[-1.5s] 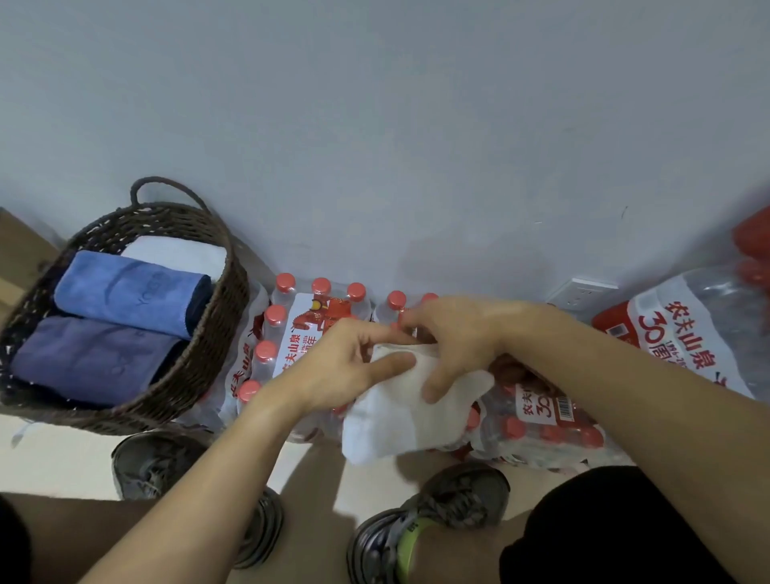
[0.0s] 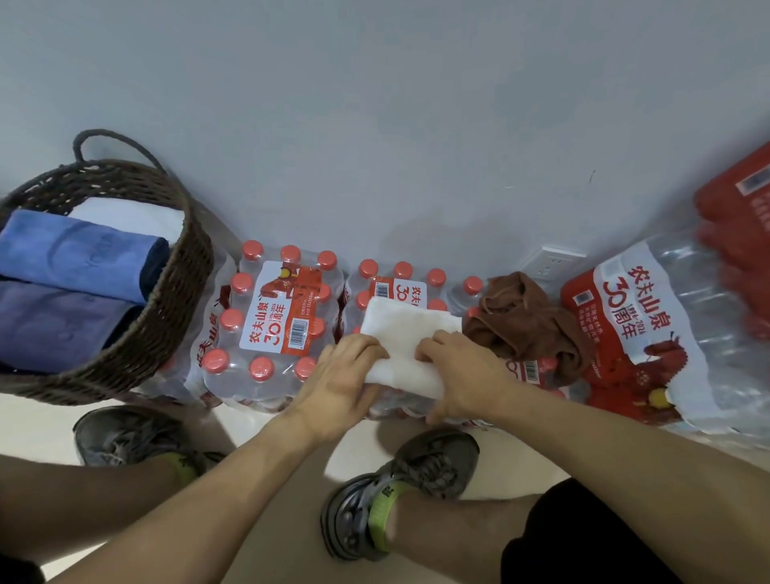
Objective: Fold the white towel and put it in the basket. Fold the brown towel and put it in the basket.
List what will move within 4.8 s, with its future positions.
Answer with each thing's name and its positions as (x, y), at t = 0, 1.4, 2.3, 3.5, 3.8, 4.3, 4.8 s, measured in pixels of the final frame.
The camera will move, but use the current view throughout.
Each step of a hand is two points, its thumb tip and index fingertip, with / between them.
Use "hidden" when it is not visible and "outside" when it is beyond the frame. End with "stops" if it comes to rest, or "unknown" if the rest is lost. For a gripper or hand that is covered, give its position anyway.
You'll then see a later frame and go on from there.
white towel: (407, 344) (406, 335) (395, 315) (90, 187) (106, 200) (118, 207) (133, 205)
left hand: (380, 385)/(384, 361) (378, 304)/(354, 304) (382, 287)/(385, 296) (37, 151)/(7, 134) (52, 169)/(30, 145) (60, 189)/(68, 173) (118, 155)/(124, 152)
right hand: (421, 419)/(417, 359) (436, 321)/(455, 326) (439, 330)/(420, 329) (84, 163)/(116, 154) (99, 181)/(128, 186) (142, 228)/(148, 188) (269, 207)/(280, 196)

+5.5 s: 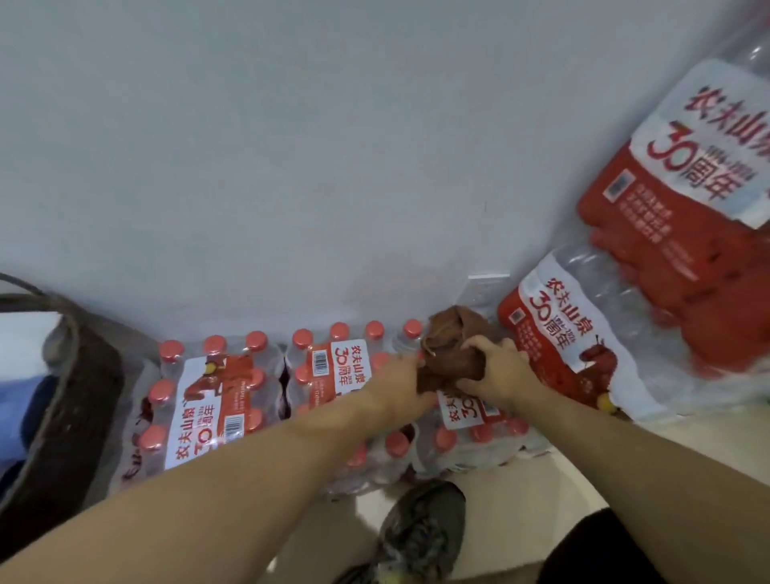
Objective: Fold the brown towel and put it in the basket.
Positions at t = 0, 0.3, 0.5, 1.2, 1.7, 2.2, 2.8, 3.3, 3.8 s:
brown towel: (455, 349) (433, 343) (421, 375) (262, 337) (234, 323) (193, 320) (168, 353) (274, 364) (265, 398)
left hand: (437, 394)/(432, 376) (452, 377)/(434, 334) (416, 352)/(403, 332) (240, 262)/(237, 277) (203, 221)/(200, 239) (125, 187)/(123, 205) (160, 225)/(223, 214) (226, 272)/(233, 288) (241, 354)/(231, 347)
right hand: (457, 387)/(461, 351) (430, 368)/(433, 359) (393, 341)/(400, 340) (253, 270)/(260, 272) (224, 218)/(230, 247) (192, 220)/(191, 226) (211, 220)/(221, 219) (403, 317)/(404, 334) (375, 386)/(374, 352)

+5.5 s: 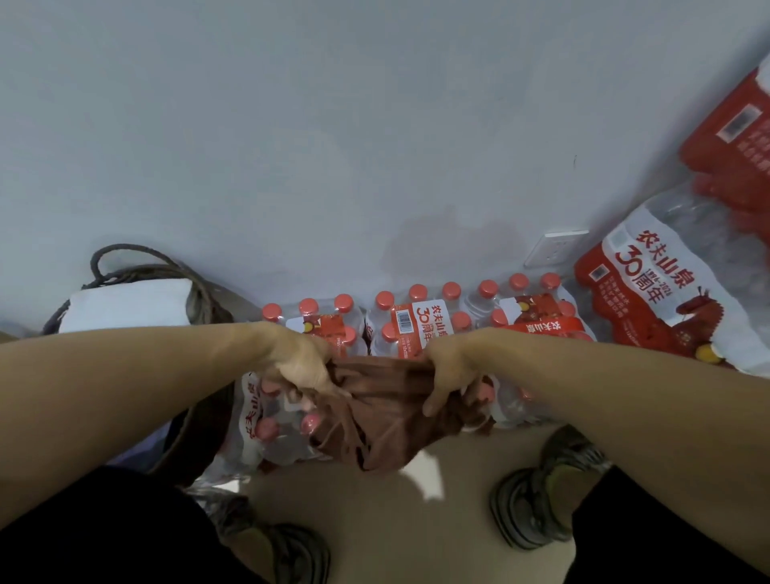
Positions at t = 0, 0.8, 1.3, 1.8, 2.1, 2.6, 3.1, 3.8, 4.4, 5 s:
brown towel: (385, 409) (368, 377) (371, 376) (378, 381) (374, 387) (376, 385) (372, 376) (371, 369) (368, 357) (363, 349)
left hand: (343, 402)/(329, 402) (288, 302)/(284, 306) (291, 347)/(281, 354) (322, 431)/(312, 449) (282, 432)/(286, 440) (268, 389)/(267, 401) (322, 414)/(297, 419) (280, 380)/(282, 393) (313, 416)/(285, 394) (289, 363)/(273, 358)
right hand: (427, 416)/(426, 393) (447, 319)/(455, 319) (417, 364)/(417, 337) (435, 382)/(454, 388) (472, 391)/(474, 383) (471, 331)/(475, 337) (427, 401)/(442, 376) (469, 358)/(462, 358) (401, 438)/(380, 404) (423, 387)/(457, 390)

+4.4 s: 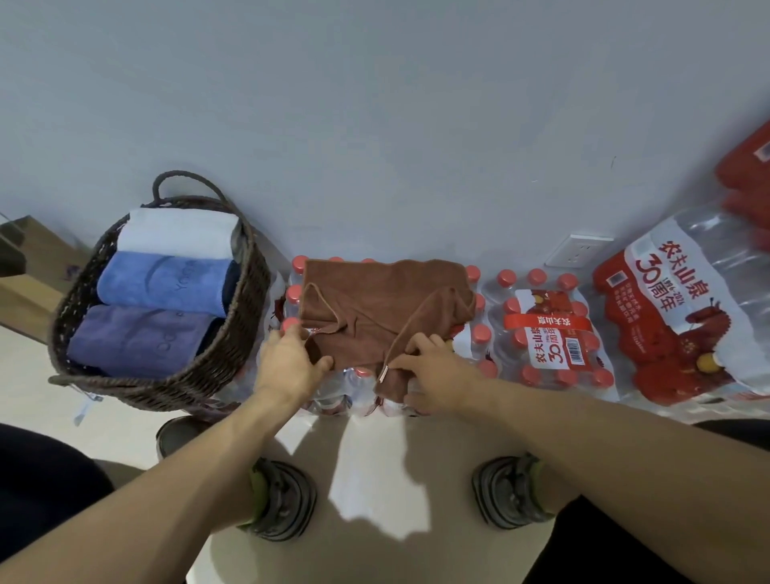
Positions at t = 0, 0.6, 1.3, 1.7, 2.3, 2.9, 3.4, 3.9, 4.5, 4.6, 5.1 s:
brown towel: (385, 315) (385, 301) (406, 311) (417, 308) (398, 348) (405, 333) (396, 329) (397, 333) (389, 325) (394, 322) (414, 324)
left hand: (327, 359)/(304, 336) (317, 301)/(303, 295) (415, 283)/(410, 295) (416, 296)/(400, 325) (304, 369)/(307, 390) (301, 260)/(307, 279) (315, 258)/(315, 268) (322, 266)/(312, 265) (305, 270)/(300, 266) (302, 268)/(296, 266) (334, 236)/(316, 249)
right hand: (404, 393)/(388, 362) (434, 345)/(466, 353) (408, 287)/(433, 262) (430, 274)/(427, 270) (517, 338)/(517, 339) (487, 278)/(478, 286) (470, 252)/(469, 265) (455, 268)/(454, 264) (453, 275)/(456, 269) (461, 263)/(468, 260) (514, 263)/(528, 275)

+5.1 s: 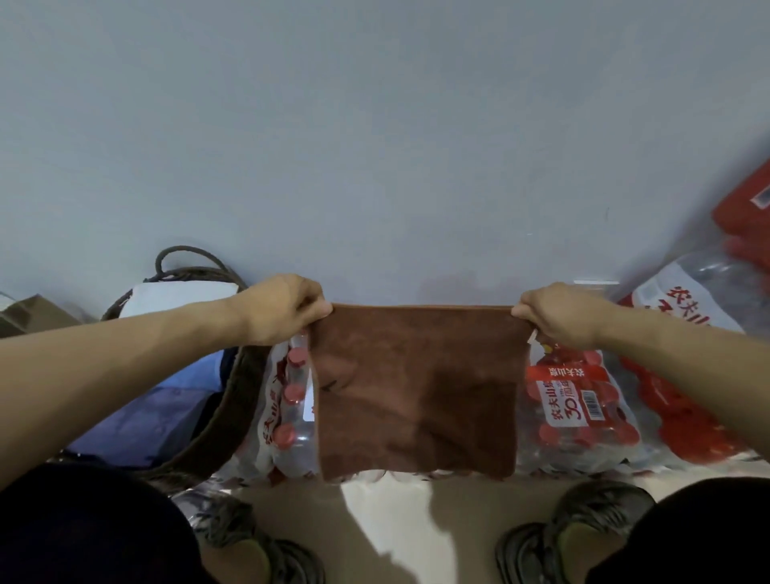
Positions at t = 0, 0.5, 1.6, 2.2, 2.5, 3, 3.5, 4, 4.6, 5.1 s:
brown towel: (417, 390) (411, 397) (426, 320) (402, 331) (424, 321) (473, 318) (487, 384) (392, 401) stops
left hand: (331, 304)/(313, 317) (391, 286)/(380, 306) (391, 335)/(373, 325) (396, 295)/(375, 286) (375, 322)/(370, 344) (405, 344)/(387, 347) (421, 441)/(401, 447) (305, 465)/(297, 476) (342, 336)/(332, 312) (326, 350)/(328, 332)
right hand: (517, 318)/(532, 330) (369, 313)/(363, 269) (432, 191)/(425, 207) (401, 201)/(396, 210) (473, 172)/(467, 187) (553, 209)/(549, 226) (496, 251)/(497, 260) (329, 306)/(331, 313) (463, 347)/(463, 327) (450, 343)/(464, 341)

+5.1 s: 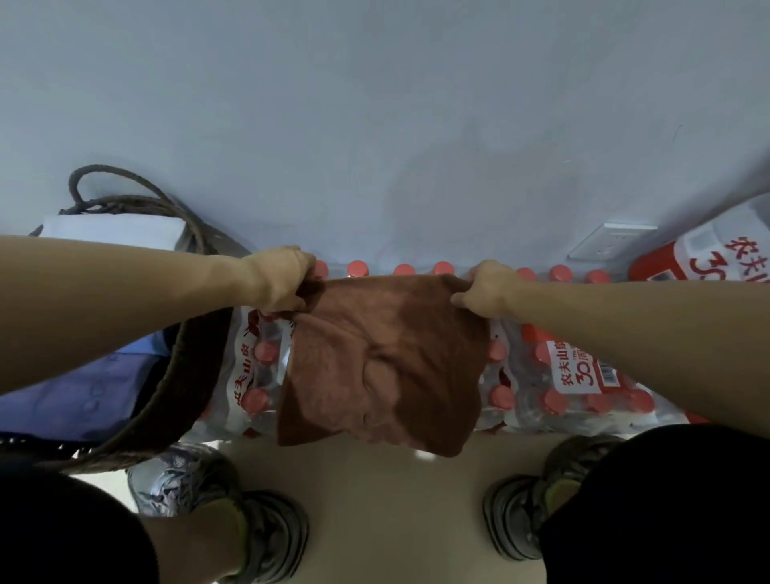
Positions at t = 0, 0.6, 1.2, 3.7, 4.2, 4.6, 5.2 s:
brown towel: (385, 359) (386, 356) (384, 354) (396, 420) (383, 355) (383, 348) (385, 341)
left hand: (304, 302)/(307, 281) (306, 287)/(300, 282) (315, 265)/(315, 272) (271, 336)/(278, 333) (282, 278)/(289, 290) (330, 282)/(319, 238) (473, 386)/(476, 334)
right hand: (452, 296)/(468, 294) (492, 274)/(491, 262) (496, 306)/(500, 295) (546, 356)/(535, 383) (489, 272)/(486, 273) (465, 300)/(465, 261) (502, 409)/(523, 423)

